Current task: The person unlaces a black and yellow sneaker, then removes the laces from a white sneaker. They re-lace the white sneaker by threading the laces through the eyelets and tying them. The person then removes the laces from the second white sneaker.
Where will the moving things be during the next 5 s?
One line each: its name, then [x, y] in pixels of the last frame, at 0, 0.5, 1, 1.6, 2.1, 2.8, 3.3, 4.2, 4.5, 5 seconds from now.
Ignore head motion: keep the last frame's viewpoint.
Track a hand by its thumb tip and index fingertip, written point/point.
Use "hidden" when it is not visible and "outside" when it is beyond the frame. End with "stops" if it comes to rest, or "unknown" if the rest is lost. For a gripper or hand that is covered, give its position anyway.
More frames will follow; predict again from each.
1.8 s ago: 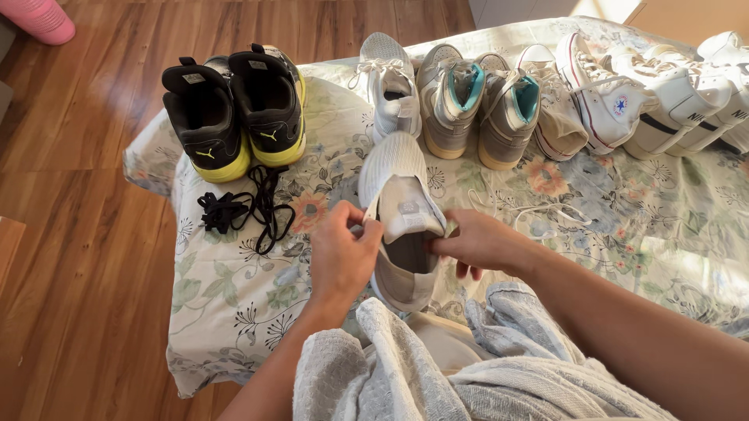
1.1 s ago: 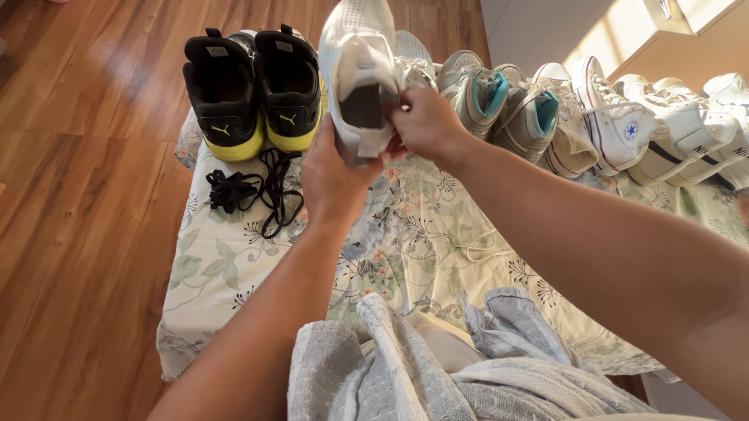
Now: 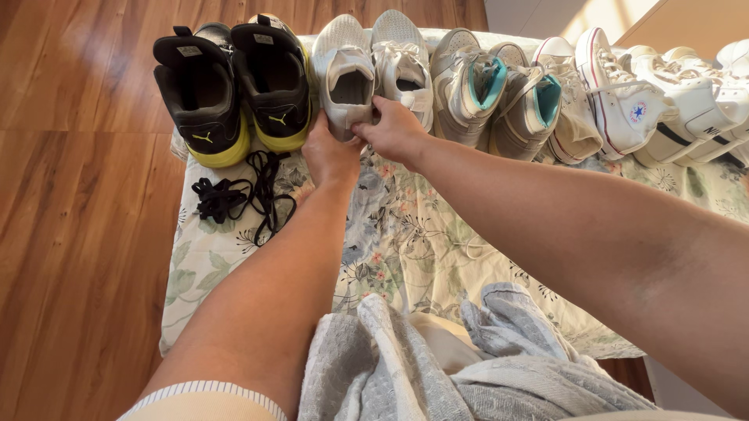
white knit sneaker without laces: [345, 75] [345, 90] [345, 93] [350, 96] stops
loose white shoelace: hidden hidden hidden [520, 239] [518, 200] [433, 208] hidden hidden [414, 217] [404, 214]
black and yellow sneaker: [274, 84] [273, 75] [273, 84] [279, 99] stops
left hand: [366, 129]/[335, 109] [291, 124]/[284, 94] [284, 129]/[282, 106] [464, 247]/[458, 217] [496, 205]/[498, 219] [440, 149]/[423, 200] [431, 165]/[430, 189] [383, 165]/[424, 174] [376, 153]/[395, 174] [374, 161]/[387, 181]
right hand: [353, 128]/[362, 107] [354, 130]/[358, 112] [354, 138]/[355, 106] [566, 230]/[573, 208] [509, 175]/[497, 166] [430, 230]/[428, 246] [428, 180]/[436, 221] [389, 217]/[398, 201] [394, 238]/[397, 192] [396, 215]/[409, 231]

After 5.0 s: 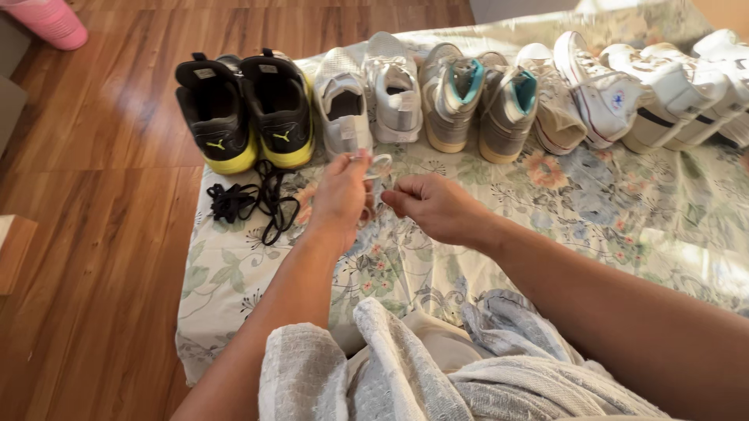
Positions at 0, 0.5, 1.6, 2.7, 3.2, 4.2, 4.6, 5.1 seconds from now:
white knit sneaker with laces: [392, 88] [392, 88] [392, 88] [392, 88] [392, 88] [388, 84] [390, 87] [432, 71]
loose white shoelace: [377, 181] [351, 196] [333, 209] [349, 193] [350, 198] [349, 207] stops
white shoelace of the laced sneaker: [387, 68] [387, 68] [387, 68] [387, 68] [387, 68] [385, 65] [387, 67] [417, 121]
left hand: [359, 152]/[372, 169] [351, 169]/[360, 177] [347, 244]/[339, 237] [363, 150]/[347, 158] [354, 185]/[340, 188] [380, 238]/[335, 185] [367, 177]/[322, 123] [376, 234]/[341, 179]
right hand: [383, 199]/[397, 214] [369, 178]/[374, 175] [360, 169]/[361, 166] [375, 167]/[368, 163] [358, 170]/[354, 177] [395, 125]/[397, 94] [397, 131]/[398, 102] [439, 125]/[448, 101]

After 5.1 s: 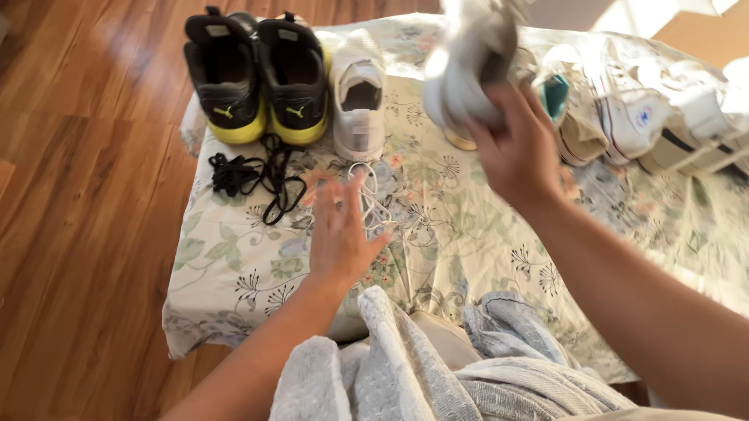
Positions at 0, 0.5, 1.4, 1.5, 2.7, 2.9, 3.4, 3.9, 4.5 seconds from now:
white knit sneaker with laces: [470, 68] [482, 198] [450, 226] [450, 226] [450, 226] [450, 226] [461, 265] [465, 262] [474, 260]
white shoelace of the laced sneaker: [441, 117] [469, 187] [440, 199] [435, 201] [451, 219] [452, 219] [464, 226] [470, 210] [569, 204]
left hand: [386, 232]/[357, 171] [374, 218]/[367, 198] [442, 229]/[413, 187] [432, 217]/[409, 186] [452, 233]/[457, 213] [465, 233]/[462, 216] [462, 233]/[455, 223] [464, 236]/[458, 226] [484, 223]/[477, 220]
right hand: [469, 127]/[483, 103] [497, 282]/[499, 263] [476, 237]/[476, 221] [463, 215]/[466, 182] [472, 214]/[464, 210] [475, 212]/[468, 209] [544, 177]/[550, 164] [525, 212]/[509, 216] outside

